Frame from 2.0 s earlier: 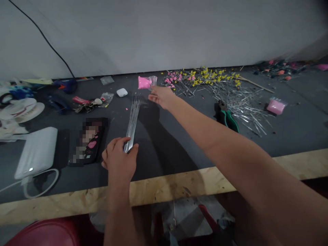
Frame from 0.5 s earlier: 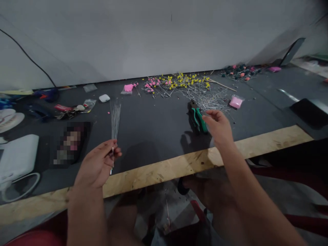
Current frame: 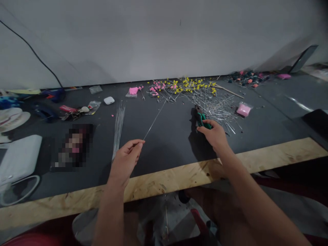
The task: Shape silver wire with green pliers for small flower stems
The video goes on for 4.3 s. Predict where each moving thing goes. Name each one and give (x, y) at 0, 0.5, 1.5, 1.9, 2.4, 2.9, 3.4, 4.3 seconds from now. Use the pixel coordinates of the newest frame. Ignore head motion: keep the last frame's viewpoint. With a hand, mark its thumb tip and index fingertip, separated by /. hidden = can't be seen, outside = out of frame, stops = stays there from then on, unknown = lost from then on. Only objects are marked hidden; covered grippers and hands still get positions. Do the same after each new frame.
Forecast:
green-handled pliers: (202, 124) (201, 127) (187, 141) (188, 138) (173, 147) (173, 147) (173, 146) (170, 145)
long single silver wire: (153, 124) (166, 120) (164, 130) (162, 127) (138, 140) stops
left hand: (143, 144)/(144, 143) (145, 141)/(148, 138) (140, 146)/(144, 144) (138, 140)/(121, 127) (149, 136)/(146, 134) (152, 135)/(151, 134) stops

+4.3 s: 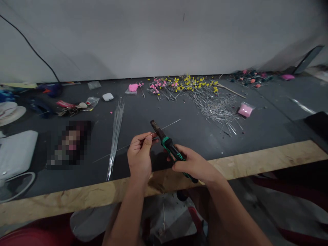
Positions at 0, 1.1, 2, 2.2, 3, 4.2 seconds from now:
green-handled pliers: (169, 146) (166, 145) (179, 130) (179, 130) (179, 130) (182, 133)
long single silver wire: (138, 140) (136, 142) (142, 143) (151, 140) (154, 132) (132, 136)
short piece of silver wire: hidden hidden hidden (177, 146) (199, 123) hidden
left hand: (151, 135)/(150, 135) (148, 137)/(147, 136) (163, 143)/(163, 143) (171, 151)/(171, 151) (166, 145)/(166, 147) (150, 136)/(152, 137)
right hand: (175, 167)/(169, 160) (171, 165)/(171, 162) (183, 131)/(179, 135) (175, 136)/(174, 144) (196, 125)/(196, 131) (185, 147)/(184, 140)

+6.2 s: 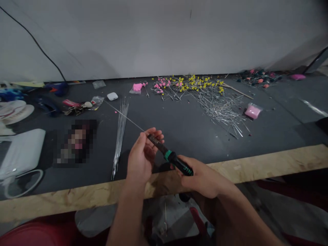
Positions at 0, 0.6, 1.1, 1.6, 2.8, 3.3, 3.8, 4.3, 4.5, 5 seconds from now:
green-handled pliers: (171, 157) (171, 157) (168, 158) (167, 158) (166, 159) (166, 159) (166, 159) (166, 142) (159, 145) (165, 147)
long single silver wire: (128, 119) (120, 137) (120, 143) (120, 144) (114, 148) (109, 152) (112, 153) (116, 129) (112, 136) (113, 132)
left hand: (144, 132)/(155, 131) (138, 136)/(138, 134) (141, 137)/(140, 135) (142, 136)/(141, 134) (142, 137)/(139, 135) (142, 137)/(140, 135) (144, 137)/(140, 135) (171, 146)/(168, 135) (174, 148)/(164, 139) (176, 148)/(166, 137)
right hand: (184, 180)/(179, 173) (179, 180)/(178, 174) (178, 181)/(175, 175) (177, 182)/(176, 175) (177, 184)/(175, 178) (177, 184)/(173, 178) (176, 183)/(174, 176) (168, 161)/(162, 152) (164, 163)/(162, 148) (165, 164)/(161, 151)

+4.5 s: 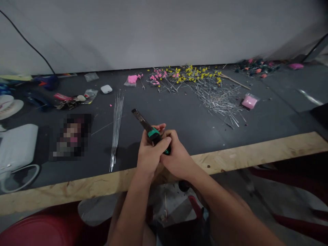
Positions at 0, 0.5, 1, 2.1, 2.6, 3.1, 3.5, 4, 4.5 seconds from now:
green-handled pliers: (153, 135) (158, 135) (172, 143) (168, 148) (167, 152) (168, 151) (170, 150) (168, 143) (165, 145)
long single silver wire: (105, 127) (107, 124) (111, 147) (94, 145) (98, 111) (135, 113) (136, 111) (111, 129) (105, 135)
left hand: (170, 138)/(160, 130) (172, 139)/(162, 128) (143, 129)/(143, 121) (139, 131)/(139, 130) (137, 133)/(138, 134) (138, 146)/(139, 144) (144, 136)/(142, 137) (141, 126)/(138, 126) (137, 127)/(135, 127)
right hand: (160, 153)/(158, 139) (161, 154)/(157, 142) (181, 166)/(176, 161) (180, 168)/(177, 164) (180, 171)/(176, 167) unknown

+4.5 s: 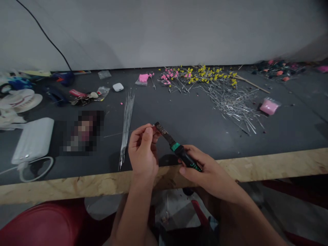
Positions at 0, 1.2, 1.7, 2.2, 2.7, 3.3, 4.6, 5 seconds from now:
green-handled pliers: (177, 148) (177, 149) (175, 151) (173, 156) (173, 166) (177, 154) (175, 152) (174, 147)
long single silver wire: (118, 134) (111, 142) (111, 142) (106, 130) (124, 112) (117, 129) (113, 140) (114, 136)
left hand: (150, 128)/(148, 127) (149, 129)/(148, 128) (149, 130)/(147, 128) (148, 133)/(148, 131) (145, 145)/(145, 143) (148, 129)/(145, 128) (152, 129)/(149, 127) (154, 131)/(157, 124)
right hand: (181, 169)/(179, 167) (181, 170)/(183, 170) (180, 171)/(179, 170) (186, 180)/(183, 176) (190, 188)/(183, 184) (185, 182)/(182, 177) (184, 174)/(178, 170) (183, 168)/(177, 164)

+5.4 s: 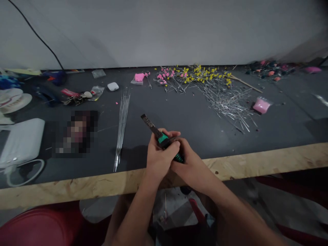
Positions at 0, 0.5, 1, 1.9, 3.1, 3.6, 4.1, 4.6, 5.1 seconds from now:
green-handled pliers: (163, 139) (167, 138) (171, 150) (170, 151) (169, 152) (201, 123) stops
long single silver wire: (108, 128) (108, 121) (104, 139) (99, 140) (110, 117) (121, 107) (165, 111) (189, 135) (183, 142)
left hand: (179, 142)/(167, 135) (182, 139)/(172, 132) (141, 125)/(146, 121) (142, 128)/(144, 125) (137, 127)/(137, 127) (149, 130)/(149, 131) (168, 136)/(167, 132) (178, 145)/(181, 142) (135, 133)/(136, 128)
right hand: (170, 161)/(167, 144) (173, 163)/(167, 146) (180, 176)/(178, 171) (180, 177)/(176, 171) (181, 172)/(173, 161) (203, 137)/(200, 130) (200, 138)/(197, 130) (199, 128)/(198, 122) (182, 133)/(180, 133)

